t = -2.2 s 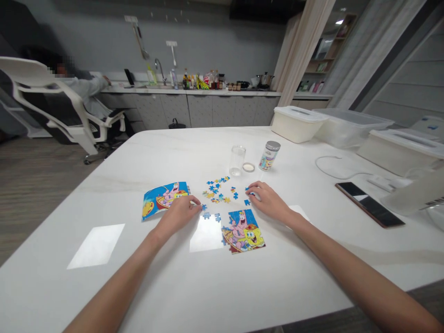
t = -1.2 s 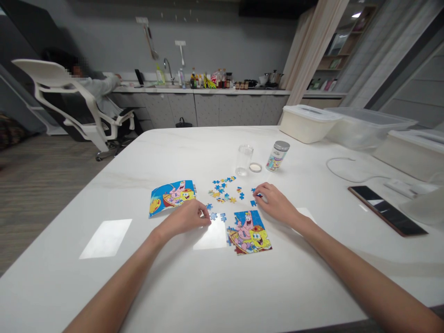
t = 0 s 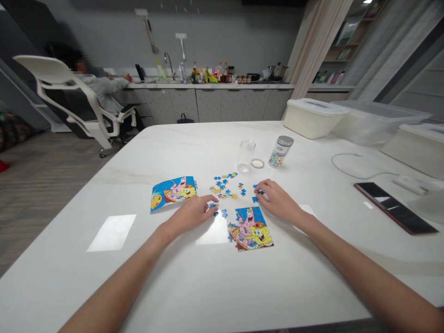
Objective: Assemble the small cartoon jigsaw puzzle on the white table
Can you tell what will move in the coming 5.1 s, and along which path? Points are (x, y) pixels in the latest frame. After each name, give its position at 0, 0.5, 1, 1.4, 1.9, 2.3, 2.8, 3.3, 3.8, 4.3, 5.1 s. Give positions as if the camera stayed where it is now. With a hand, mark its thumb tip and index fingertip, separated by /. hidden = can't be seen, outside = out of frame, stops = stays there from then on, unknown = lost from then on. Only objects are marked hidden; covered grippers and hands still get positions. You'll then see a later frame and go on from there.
blue puzzle piece: (234, 174) (234, 174) (234, 174) (234, 174) (234, 174) (234, 174) (234, 174) (234, 174) (230, 176) (232, 179) (234, 186)
left hand: (217, 207)/(218, 204) (215, 211)/(215, 205) (210, 203)/(210, 202) (211, 199)/(213, 192) (213, 199)/(217, 192) (212, 196)/(215, 190) stops
right hand: (259, 194)/(255, 194) (259, 192)/(255, 192) (259, 191)/(255, 193) (262, 190)/(256, 193) (264, 190)/(255, 191) (267, 191)/(256, 190) (270, 189)/(262, 187) (246, 182)/(239, 178) (232, 178)/(230, 177) (232, 181)/(231, 180) (237, 187)/(232, 187)

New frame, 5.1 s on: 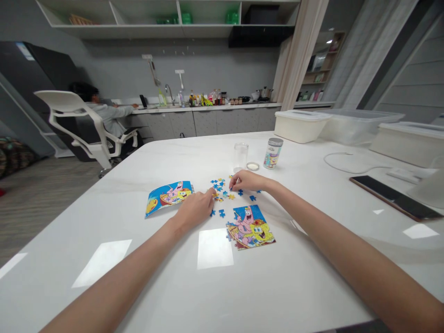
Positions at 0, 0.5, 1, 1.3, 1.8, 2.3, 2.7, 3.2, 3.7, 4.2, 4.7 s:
blue puzzle piece: (231, 188) (231, 208) (230, 211) (230, 210) (233, 202) (232, 199) (232, 199) (239, 198) (240, 199) (244, 199) (247, 197)
left hand: (211, 198)/(213, 194) (212, 198)/(214, 194) (219, 213)/(223, 211) (219, 213)/(221, 213) (215, 211)/(215, 211) (224, 217)/(219, 209) (223, 216)/(224, 212) (217, 214)/(218, 211) (216, 214)/(219, 211) (208, 215)/(213, 207) (210, 218)/(211, 210)
right hand: (234, 189)/(230, 190) (234, 204)/(228, 205) (233, 207)/(227, 209) (232, 204)/(225, 202) (236, 197)/(230, 197) (238, 197)/(232, 199) (238, 197)/(234, 199) (242, 196)/(238, 197) (244, 198)/(240, 200) (247, 196)/(242, 200) (254, 193)/(242, 192)

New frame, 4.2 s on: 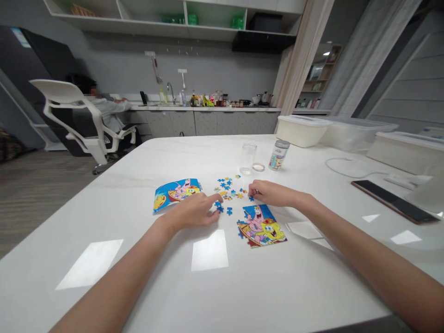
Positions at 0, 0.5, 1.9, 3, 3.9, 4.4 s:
blue puzzle piece: (218, 204) (218, 206) (217, 202) (242, 210) stops
left hand: (217, 212)/(221, 204) (219, 215)/(219, 208) (218, 203)/(216, 202) (242, 206)/(239, 209) (238, 222)/(244, 220) (238, 222)/(243, 220)
right hand: (255, 195)/(250, 199) (262, 192)/(249, 191) (252, 193)/(244, 194) (252, 194)/(244, 194) (257, 213)/(252, 218) (256, 214)/(255, 218)

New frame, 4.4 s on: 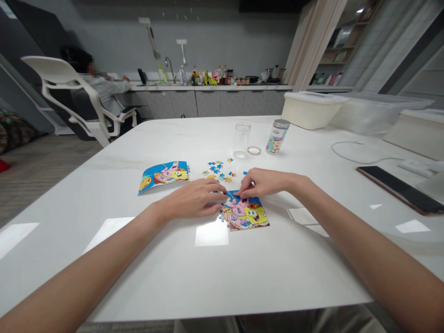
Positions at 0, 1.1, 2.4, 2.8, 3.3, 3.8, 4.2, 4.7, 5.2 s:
blue puzzle piece: hidden (214, 194) (224, 194) stops
blue puzzle piece: (203, 193) (203, 193) (203, 193) (203, 193) (203, 192) (206, 194) (216, 195) stops
left hand: (220, 206)/(228, 204) (211, 201)/(214, 194) (219, 198)/(220, 199) (198, 195)/(200, 189) (201, 194)/(204, 194) (204, 197)/(204, 194) (212, 199)/(212, 196) (211, 198)/(214, 198) (212, 198)/(213, 203)
right hand: (242, 198)/(241, 203) (242, 196)/(233, 193) (243, 200)/(229, 199) stops

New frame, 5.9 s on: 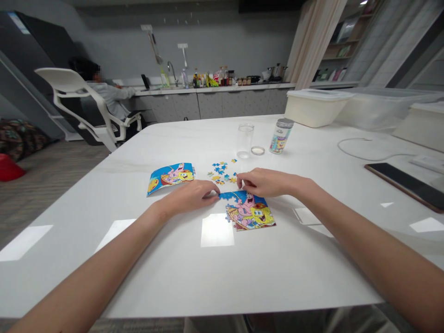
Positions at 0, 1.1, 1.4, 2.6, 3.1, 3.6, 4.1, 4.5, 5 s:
blue puzzle piece: hidden (261, 175) (261, 175) (261, 175) (260, 175) (262, 171) (258, 172) (255, 169) (253, 169)
left hand: (215, 196)/(218, 195) (212, 194)/(212, 197) (212, 194)/(212, 196) (211, 194)/(212, 197) (211, 194)/(212, 197) (211, 194)/(212, 196) (211, 194)/(212, 197) (220, 195)/(226, 192) (236, 223)/(251, 214)
right hand: (246, 188)/(240, 191) (269, 173)/(262, 173) (270, 174)/(261, 174) (270, 175)/(261, 174) (264, 177)/(260, 175) (267, 166)/(262, 169) (259, 172)/(258, 174) (260, 169)/(256, 170) (255, 168)/(254, 173)

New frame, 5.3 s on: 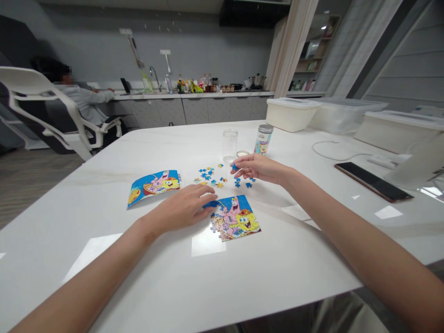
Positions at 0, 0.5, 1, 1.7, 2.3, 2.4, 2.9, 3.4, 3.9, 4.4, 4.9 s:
blue puzzle piece: (235, 167) (234, 177) (233, 179) (233, 179) (235, 182) (235, 180) (236, 184) (236, 183) (237, 184) (237, 181) (233, 182)
left hand: (213, 208)/(217, 201) (199, 200)/(196, 206) stops
right hand: (234, 166)/(231, 168) (233, 174)/(228, 176) (232, 178)/(227, 175) (235, 183)/(228, 173) (235, 184)/(230, 175) (236, 185)/(230, 176) (231, 184)/(229, 182) (227, 182)/(231, 184) (232, 175)/(231, 174) (237, 180)/(232, 173) (236, 184)/(232, 180)

